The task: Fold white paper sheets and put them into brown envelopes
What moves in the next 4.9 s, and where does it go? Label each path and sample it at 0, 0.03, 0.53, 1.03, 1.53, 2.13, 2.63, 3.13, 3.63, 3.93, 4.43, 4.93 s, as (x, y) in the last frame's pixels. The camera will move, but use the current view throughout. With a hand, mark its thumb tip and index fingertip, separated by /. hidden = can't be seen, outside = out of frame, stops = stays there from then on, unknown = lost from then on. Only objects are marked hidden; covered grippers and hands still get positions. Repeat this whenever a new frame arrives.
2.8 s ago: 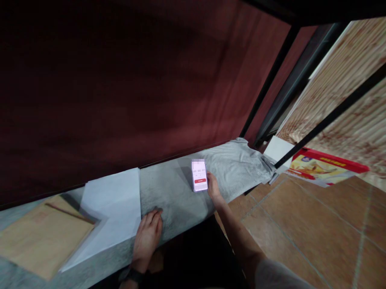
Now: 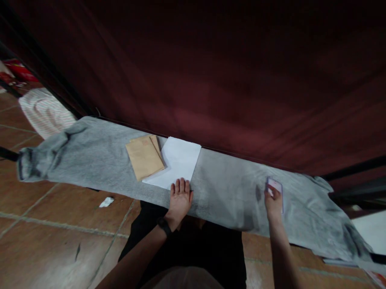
white paper sheet: (179, 162) (179, 162) (182, 168) (217, 186) (217, 183) stops
left hand: (190, 192)/(187, 182) (189, 192)/(187, 182) (193, 193)/(195, 189) (205, 200)/(207, 193) (190, 186)/(194, 177) (216, 206)/(218, 193) (212, 213)/(218, 204) (213, 206)/(218, 194) (216, 207)/(216, 191) (216, 208)/(216, 192) (216, 208)/(216, 192) (214, 203)/(216, 190)

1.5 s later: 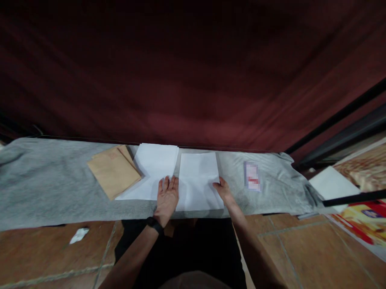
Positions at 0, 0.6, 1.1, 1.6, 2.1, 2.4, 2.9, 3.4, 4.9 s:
left hand: (173, 190)/(176, 180) (203, 202)/(203, 189) (199, 210)/(204, 200) (200, 203)/(202, 190) (203, 203)/(200, 187) (203, 204)/(201, 189) (203, 204)/(201, 189) (200, 200)/(200, 187) (194, 189)/(195, 178)
right hand: (212, 183)/(212, 181) (203, 188)/(202, 178) (209, 185)/(211, 176) (203, 185)/(203, 175) (207, 183)/(208, 173) (208, 183)/(210, 174) (208, 183)/(210, 174) (208, 183)/(210, 173) (211, 181)/(213, 172)

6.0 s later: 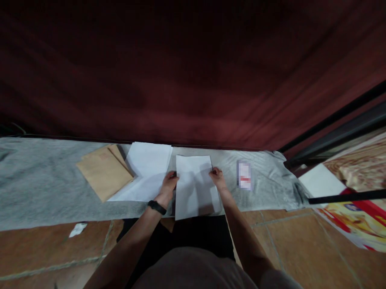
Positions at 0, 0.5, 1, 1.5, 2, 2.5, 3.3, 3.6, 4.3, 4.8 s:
white paper sheet: (196, 185) (194, 166) (202, 155) (193, 185) (191, 190) (192, 181) (192, 175) stops
left hand: (180, 178)/(178, 175) (182, 160)/(180, 160) (180, 161)/(179, 160) (172, 194)/(181, 188) (169, 206)/(182, 198) (176, 192)/(175, 193) (176, 181)/(175, 179) (174, 181)/(172, 175) (175, 182)/(175, 176) (197, 176)/(194, 168)

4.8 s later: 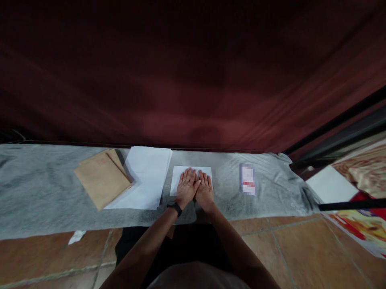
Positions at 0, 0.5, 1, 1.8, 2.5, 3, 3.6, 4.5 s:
left hand: (198, 181)/(195, 172) (189, 183)/(186, 171) (184, 184)/(185, 173) (189, 183)/(185, 172) (188, 183)/(185, 172) (192, 193)/(190, 181) (194, 198)/(195, 185) (188, 199)/(185, 185)
right hand: (198, 185)/(195, 174) (203, 182)/(205, 172) (185, 178)/(185, 170) (209, 178)/(213, 169) (202, 186)/(205, 175) (202, 186)/(206, 175) (194, 191)/(194, 181) (207, 195)/(208, 183)

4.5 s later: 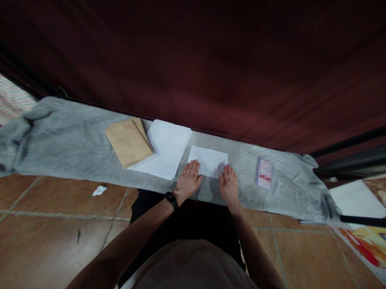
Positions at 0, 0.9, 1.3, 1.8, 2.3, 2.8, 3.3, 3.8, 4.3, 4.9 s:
left hand: (201, 177)/(201, 164) (203, 163)/(203, 153) (212, 163)/(213, 154) (202, 159)/(201, 148) (204, 174)/(208, 164) (207, 177)/(210, 171) (206, 176)/(209, 169) (205, 175)/(206, 164) (203, 175)/(202, 163) (209, 167)/(209, 156)
right hand: (220, 177)/(223, 167) (216, 177)/(220, 167) (217, 177)/(220, 167) (216, 176)/(220, 166) (209, 171)/(210, 162) (207, 159)/(207, 152) (207, 165)/(208, 156) (213, 180)/(217, 169) (217, 183)/(222, 172) (218, 183)/(222, 172)

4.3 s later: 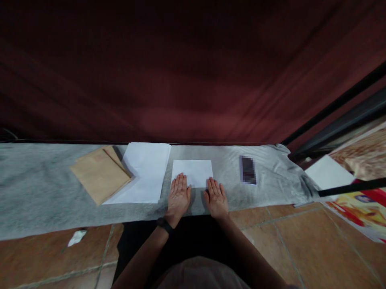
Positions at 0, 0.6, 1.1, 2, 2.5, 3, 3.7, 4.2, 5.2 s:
white paper sheet: (192, 173) (193, 174) (192, 174) (193, 173) (193, 172) (201, 171) (194, 180) stops
left hand: (190, 189)/(187, 176) (195, 178)/(193, 167) (197, 176)/(196, 166) (181, 179)/(175, 169) (179, 179)/(180, 177) (182, 176)/(176, 171) (175, 185)/(176, 171) (198, 187)/(197, 176) (187, 191)/(184, 178)
right hand: (206, 192)/(208, 180) (206, 193)/(208, 180) (206, 193)/(208, 180) (206, 192)/(208, 180) (206, 193)/(208, 180) (212, 175)/(206, 170) (205, 189)/(199, 189) (202, 189)/(199, 178) (195, 181)/(195, 171)

